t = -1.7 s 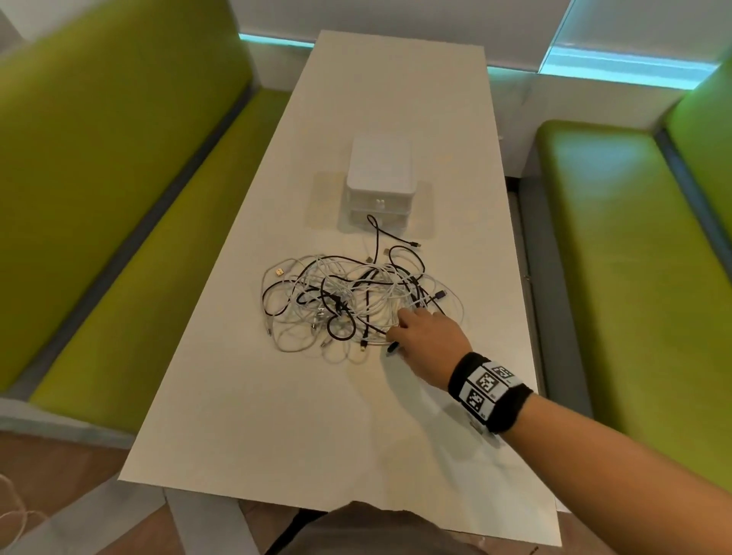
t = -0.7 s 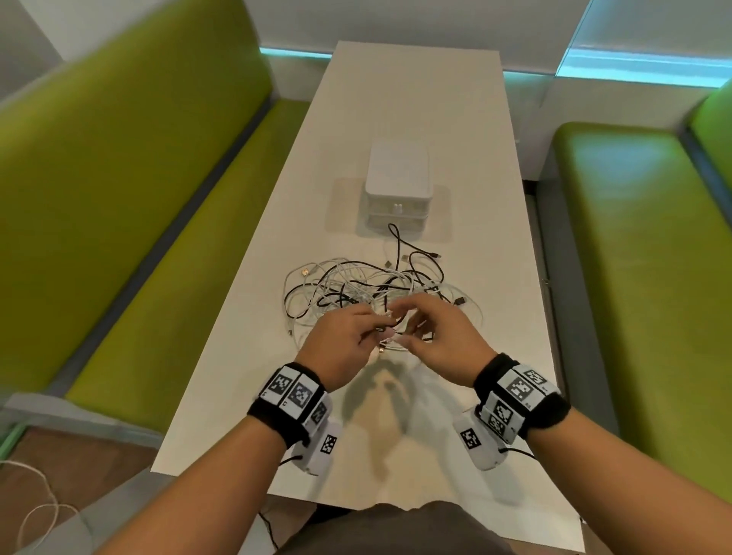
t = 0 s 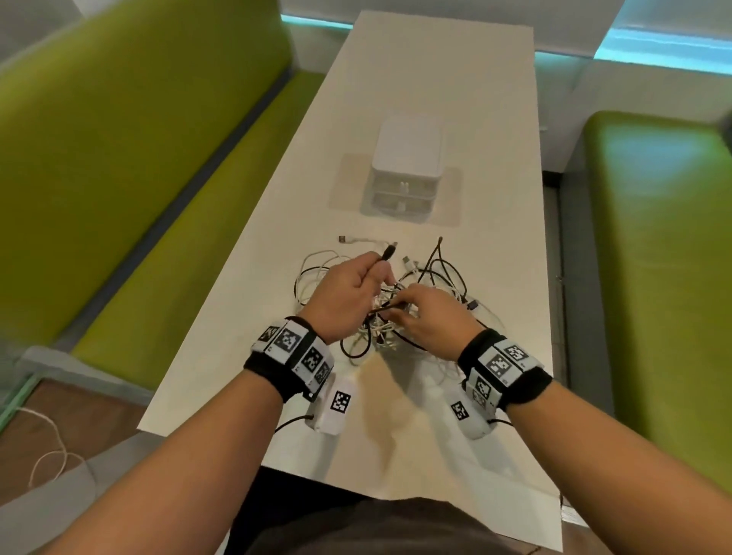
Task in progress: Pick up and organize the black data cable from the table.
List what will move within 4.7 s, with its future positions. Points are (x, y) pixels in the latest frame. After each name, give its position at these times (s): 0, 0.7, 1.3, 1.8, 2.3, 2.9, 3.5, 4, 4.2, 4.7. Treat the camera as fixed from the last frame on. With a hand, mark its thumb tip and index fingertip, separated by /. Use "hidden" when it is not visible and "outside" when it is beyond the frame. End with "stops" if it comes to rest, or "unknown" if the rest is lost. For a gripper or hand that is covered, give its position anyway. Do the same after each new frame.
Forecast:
black data cable: (381, 300) (383, 275) (374, 259) (354, 266) (373, 258) (367, 271) (368, 246) (334, 246) (336, 261) (318, 259)
tangle of white and black cables: (389, 300) (392, 306) (375, 310) (373, 302) (383, 293) (371, 311) (372, 295) (371, 282) (361, 284) (349, 292)
left hand: (386, 263)/(389, 285) (379, 275)/(356, 271) (356, 255)/(337, 254) (314, 261)/(306, 263) (368, 255)/(357, 248) (367, 259)/(360, 251) (359, 235)/(325, 230) (307, 236)/(287, 239) (318, 253)/(295, 258) (305, 235)/(271, 244)
right hand: (382, 310)/(390, 312) (406, 304)/(397, 288) (401, 277)/(402, 287) (403, 277)/(398, 271) (374, 264)/(376, 254) (363, 293)/(372, 306) (367, 269)/(376, 273) (449, 266)/(428, 263) (419, 269)/(402, 274) (365, 320)/(368, 292)

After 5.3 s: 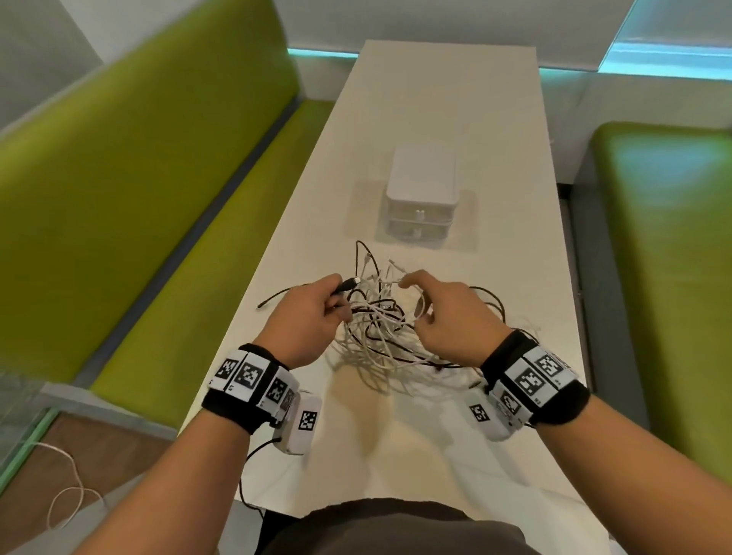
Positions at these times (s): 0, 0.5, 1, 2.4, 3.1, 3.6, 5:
black data cable: (360, 307) (363, 321) (378, 305) (387, 320) (393, 322) (388, 296) (384, 300)
tangle of white and black cables: (387, 323) (392, 336) (404, 318) (417, 345) (412, 345) (406, 326) (411, 325)
left hand: (341, 308)/(331, 310) (350, 316)/(347, 315) (369, 318)/(348, 318) (385, 322)/(377, 316) (374, 321)/(372, 315) (378, 289)/(342, 283) (386, 309)/(378, 307)
right hand: (422, 316)/(398, 286) (383, 314)/(379, 318) (431, 290)/(437, 263) (391, 323)/(399, 329) (434, 285)/(435, 255) (408, 309)/(411, 297) (395, 307)/(385, 307)

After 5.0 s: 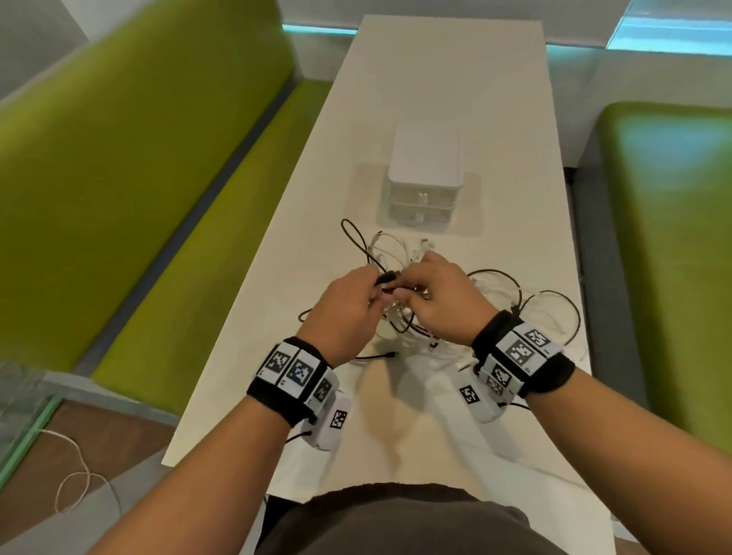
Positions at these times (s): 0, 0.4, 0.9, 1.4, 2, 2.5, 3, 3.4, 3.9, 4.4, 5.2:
black data cable: (387, 286) (387, 292) (366, 281) (373, 294) (377, 303) (386, 299) (374, 293) (379, 299) (351, 300) (382, 299) (371, 261)
tangle of white and black cables: (414, 311) (418, 324) (394, 301) (405, 310) (411, 314) (397, 316) (407, 327) (413, 333) (408, 351) (413, 346) (407, 312)
left hand: (389, 295)/(380, 293) (381, 289)/(371, 289) (329, 258)/(311, 264) (345, 277)/(343, 284) (357, 291)/(345, 288) (372, 285)/(369, 285) (396, 297)/(365, 286) (368, 302)/(361, 278) (374, 305)/(348, 290) (375, 285)/(352, 279) (360, 271)/(346, 269)
right hand: (398, 293)/(388, 293) (382, 312)/(403, 292) (441, 295)/(424, 301) (415, 309)/(401, 294) (380, 337)/(406, 311) (409, 315)/(393, 285) (400, 296)/(410, 314) (419, 303)/(411, 300) (389, 301)/(390, 308) (418, 293)/(413, 280) (406, 271)/(399, 267)

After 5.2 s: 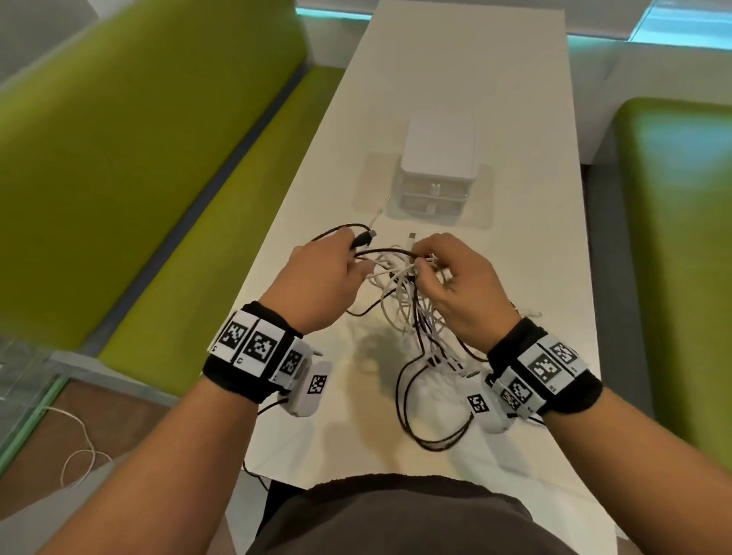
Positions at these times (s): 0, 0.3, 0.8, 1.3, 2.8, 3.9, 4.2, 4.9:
black data cable: (383, 251) (388, 285) (350, 266) (366, 243) (347, 310) (348, 305) (376, 281) (364, 272)
tangle of white and black cables: (417, 303) (424, 331) (418, 302) (421, 313) (402, 295) (414, 284) (407, 291) (409, 280)
left hand: (371, 260)/(356, 257) (392, 287)/(374, 279) (321, 270)/(308, 253) (347, 271)/(347, 248) (362, 272)/(356, 275) (367, 276)/(349, 264) (390, 313)/(372, 283) (383, 277)/(369, 278)
right hand: (419, 261)/(412, 258) (399, 283)/(394, 281) (400, 251)/(396, 250) (401, 267)/(398, 265) (371, 321)/(394, 305) (388, 326)/(376, 300) (421, 304)/(422, 297) (441, 298)/(424, 304)

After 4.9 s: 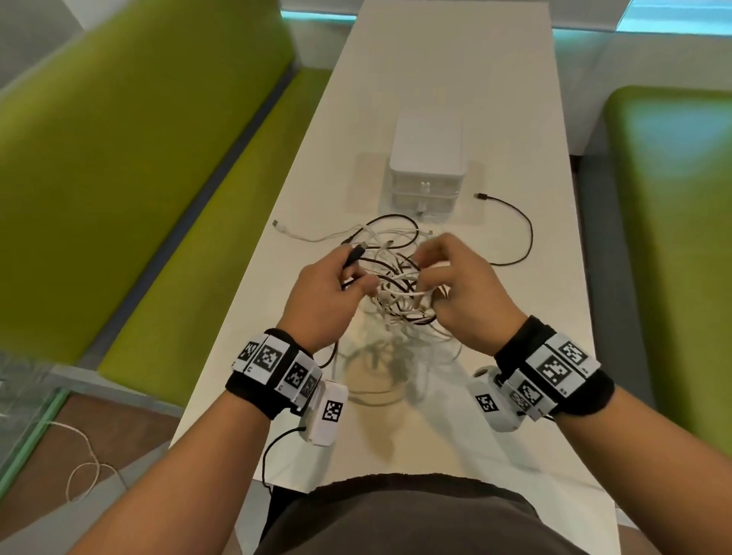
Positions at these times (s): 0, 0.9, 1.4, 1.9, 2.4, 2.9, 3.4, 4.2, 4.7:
black data cable: (355, 275) (318, 285) (314, 293) (348, 316) (349, 314) (314, 302) (345, 318) (352, 309) (326, 286)
black data cable: hidden hidden hidden hidden hidden hidden (439, 351) (439, 351) (439, 366)
tangle of white and black cables: (400, 280) (407, 292) (402, 293) (405, 293) (401, 297) (408, 294) (417, 306) (417, 306) (425, 306)
left hand: (374, 279)/(359, 280) (314, 279)/(299, 284) (393, 324)/(380, 316) (360, 296)/(349, 296) (378, 296)/(368, 282) (367, 306)/(355, 305) (371, 288)/(346, 280) (345, 270)/(339, 269) (314, 305)/(327, 280)
right hand: (433, 297)/(416, 303) (427, 308)/(396, 291) (408, 294)/(417, 306) (433, 288)/(403, 279) (384, 326)/(374, 283) (434, 280)/(416, 290) (423, 284)/(409, 283) (410, 313)/(382, 285) (409, 290)/(420, 309)

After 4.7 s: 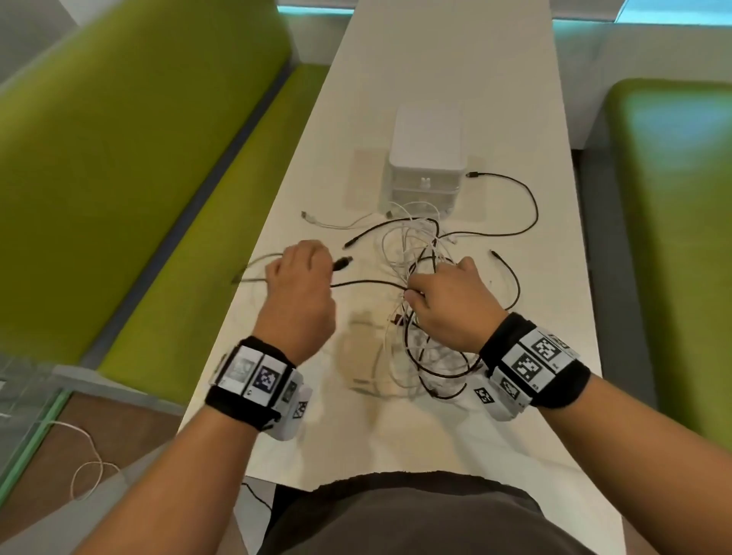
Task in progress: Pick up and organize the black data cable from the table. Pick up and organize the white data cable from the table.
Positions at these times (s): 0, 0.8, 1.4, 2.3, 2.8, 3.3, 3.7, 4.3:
black data cable: (326, 284) (248, 258) (298, 300) (305, 264) (325, 274) (293, 266) (289, 285) (265, 273)
black data cable: (440, 364) (446, 370) (436, 374) (424, 370) (431, 366) (427, 376) (437, 370) (434, 361)
tangle of white and black cables: (426, 303) (434, 316) (427, 324) (417, 324) (422, 323) stops
left hand: (313, 303)/(327, 277) (336, 267)/(308, 269) (380, 298)/(371, 297) (398, 303)/(384, 291) (322, 260)/(288, 266) (393, 300)/(379, 290) (291, 274)/(285, 271) (360, 282)/(359, 295)
right hand: (410, 287)/(421, 306) (421, 308)/(422, 305) (416, 308)/(413, 300) (389, 292)/(387, 289) (414, 294)/(423, 299) (403, 302)/(404, 307) (426, 315)/(430, 297) (427, 280)/(428, 275)

